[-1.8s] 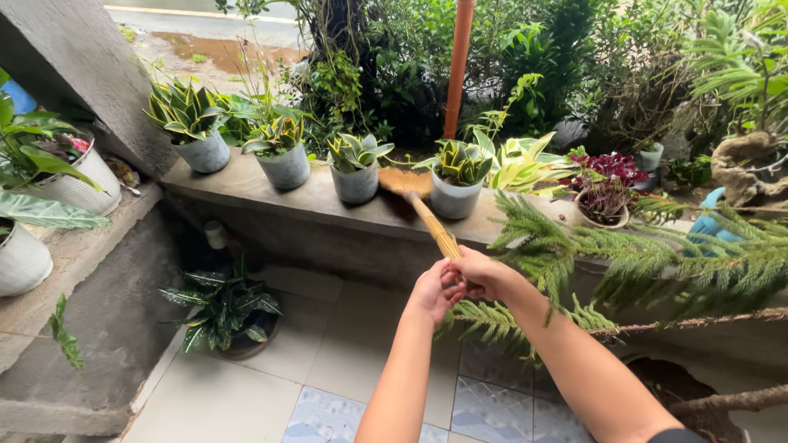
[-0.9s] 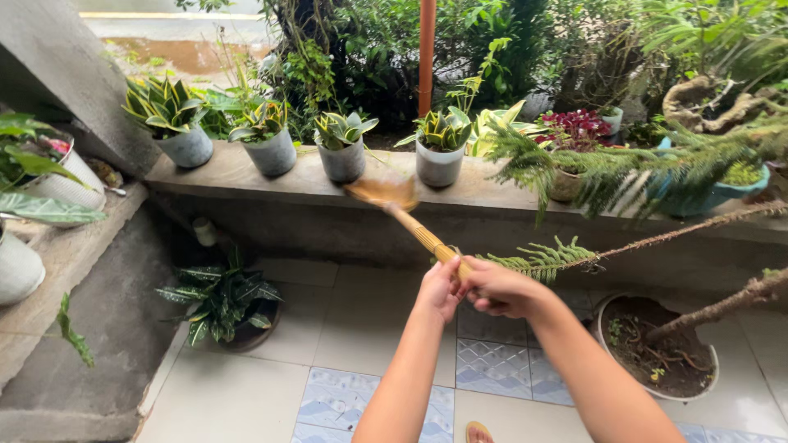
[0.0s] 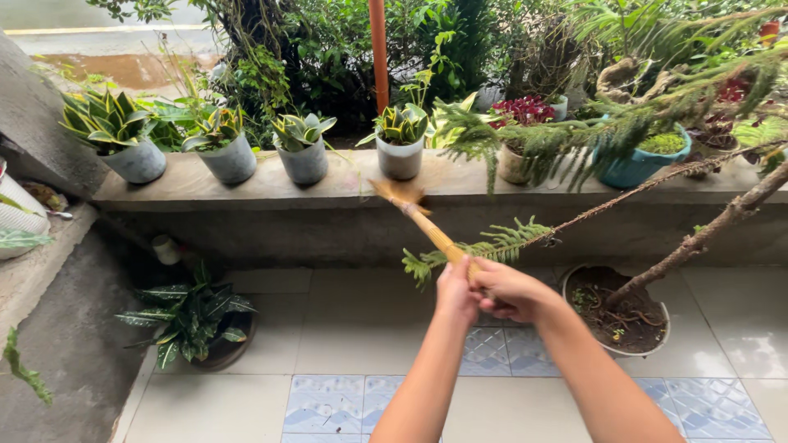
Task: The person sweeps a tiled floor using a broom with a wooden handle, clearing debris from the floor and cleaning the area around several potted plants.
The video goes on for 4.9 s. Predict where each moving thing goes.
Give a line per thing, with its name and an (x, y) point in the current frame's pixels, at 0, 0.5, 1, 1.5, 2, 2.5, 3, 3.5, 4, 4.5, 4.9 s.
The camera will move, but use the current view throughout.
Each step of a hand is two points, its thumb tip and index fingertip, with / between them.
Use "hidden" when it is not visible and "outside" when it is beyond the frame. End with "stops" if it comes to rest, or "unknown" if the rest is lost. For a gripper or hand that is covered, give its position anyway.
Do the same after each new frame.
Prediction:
broom with wooden handle: (427, 225) (509, 222) (387, 254) (389, 246) (512, 226) (438, 253) (541, 231) (524, 234) (492, 234) (496, 204) (469, 233)
left hand: (464, 255)/(469, 258) (522, 259)/(533, 261) (451, 267)/(450, 266) (435, 265)/(437, 264) (532, 263)/(538, 261) (512, 277)/(492, 270) (554, 272)/(553, 270) (575, 272)/(566, 265) (548, 272)/(551, 264) (498, 277)/(501, 271) (511, 274)/(518, 265)
right hand: (471, 283)/(461, 270) (521, 286)/(518, 266) (484, 289)/(459, 269) (459, 282)/(439, 270) (551, 289)/(539, 275) (540, 298)/(514, 281) (550, 289)/(550, 271) (597, 298)/(578, 274) (583, 281)/(558, 261) (506, 249)/(502, 225) (551, 293)/(524, 268)

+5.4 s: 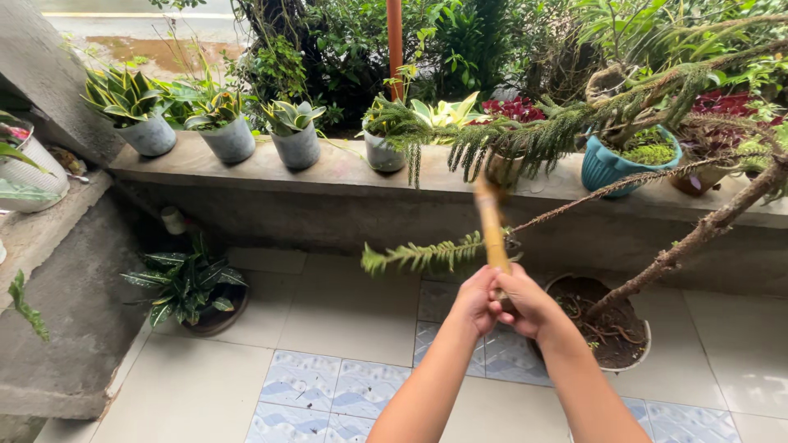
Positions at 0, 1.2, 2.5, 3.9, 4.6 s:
broom with wooden handle: (491, 225) (272, 202) (269, 194) (322, 330) (438, 369)
left hand: (496, 269)/(500, 267) (333, 225)/(335, 220) (320, 225)/(327, 218) (363, 335)/(364, 338) (463, 413)/(463, 403)
right hand: (493, 280)/(493, 269) (334, 236)/(325, 221) (320, 240)/(317, 222) (373, 351)/(371, 357) (465, 429)/(464, 429)

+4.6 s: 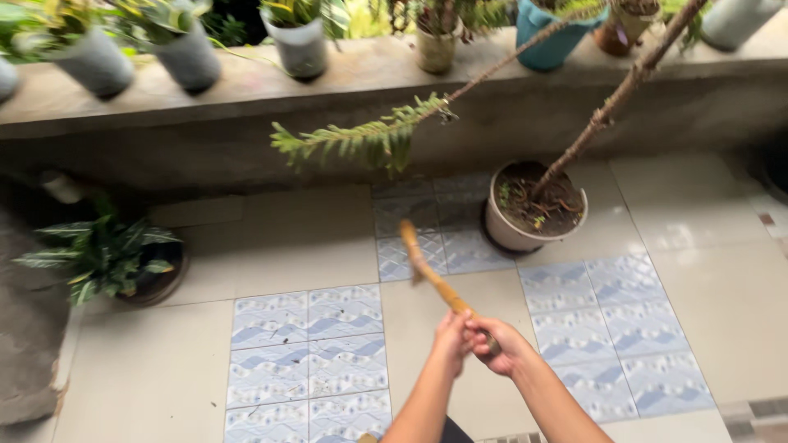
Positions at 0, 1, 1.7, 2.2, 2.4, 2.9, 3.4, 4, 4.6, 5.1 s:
broom with wooden handle: (436, 282) (427, 301) (536, 324) (463, 287) (514, 302) (403, 270) (459, 256) (418, 244) (427, 224) (466, 202)
left hand: (467, 313)/(463, 306) (438, 338)/(435, 337) (507, 349)/(514, 354) (501, 347)/(481, 335) (525, 354)/(514, 345) (413, 318)/(408, 315) (454, 297)/(456, 294) (434, 279)/(428, 274) (459, 255)/(457, 255) (459, 238)/(468, 240)
right hand: (472, 323)/(472, 324) (436, 349)/(437, 349) (526, 354)/(526, 358) (502, 353)/(502, 349) (523, 360)/(523, 360) (413, 317)/(412, 316) (446, 289)/(447, 292) (434, 277)/(433, 274) (463, 255)/(463, 253) (461, 231)/(463, 231)

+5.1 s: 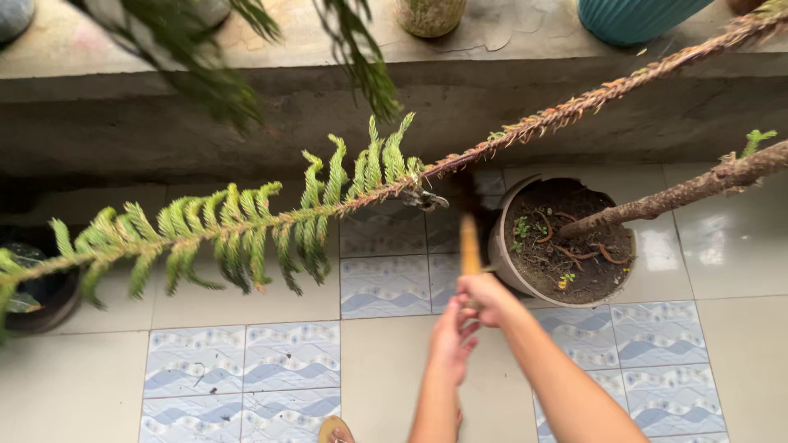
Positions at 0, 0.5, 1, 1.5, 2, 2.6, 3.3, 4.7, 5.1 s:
broom with wooden handle: (469, 246) (442, 270) (404, 283) (418, 286) (317, 285) (356, 314) (306, 332) (240, 398) (307, 308)
left hand: (453, 304)/(466, 304) (471, 320)/(458, 310) (401, 330)/(409, 327) (428, 318)/(433, 301) (334, 333)/(347, 338) (384, 363)/(394, 367) (354, 391)/(356, 381) (292, 417)/(293, 403) (325, 373)/(334, 353)
right hand: (457, 289)/(460, 288) (482, 340)/(485, 331) (405, 333)/(405, 337) (445, 329)/(442, 335) (340, 325)/(344, 329) (380, 377)/(381, 381) (360, 402)/(361, 400) (295, 428)/(296, 425) (343, 367)/(345, 372)

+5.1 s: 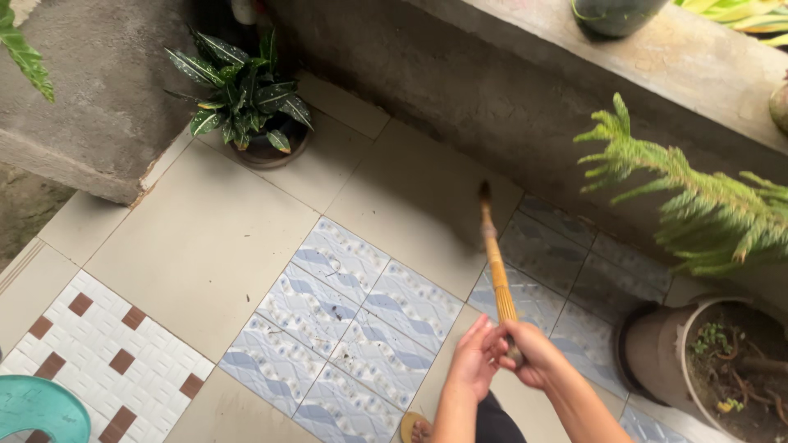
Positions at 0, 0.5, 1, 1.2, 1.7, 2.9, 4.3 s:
broom with wooden handle: (496, 267) (410, 250) (521, 219) (462, 221) (469, 191) (461, 178) (387, 198)
left hand: (486, 325)/(484, 316) (464, 282)/(458, 273) (511, 251)/(521, 257) (463, 255)/(472, 258) (512, 236)/(511, 227) (482, 221)/(486, 219) (429, 235)/(434, 232)
right hand: (501, 330)/(500, 335) (490, 282)/(487, 286) (519, 246)/(523, 247) (465, 263)/(467, 267) (536, 246)/(534, 245) (481, 221)/(483, 228) (435, 236)/(436, 238)

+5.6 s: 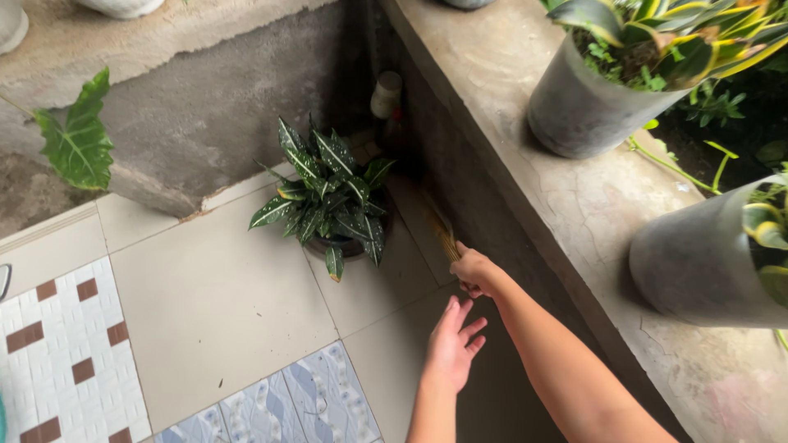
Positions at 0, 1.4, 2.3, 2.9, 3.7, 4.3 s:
broom with wooden handle: (441, 225) (465, 298) (401, 322) (445, 223) (439, 210) (454, 268)
left hand: (454, 307)/(458, 298) (491, 346)/(506, 344) (428, 371)/(442, 374) (464, 277)/(477, 273) (458, 266)/(475, 271) (476, 317)/(489, 321)
right hand: (457, 273)/(460, 243) (509, 367)/(508, 337) (434, 388)/(429, 368) (472, 273)/(472, 244) (460, 251)/(467, 230) (489, 328)/(494, 310)

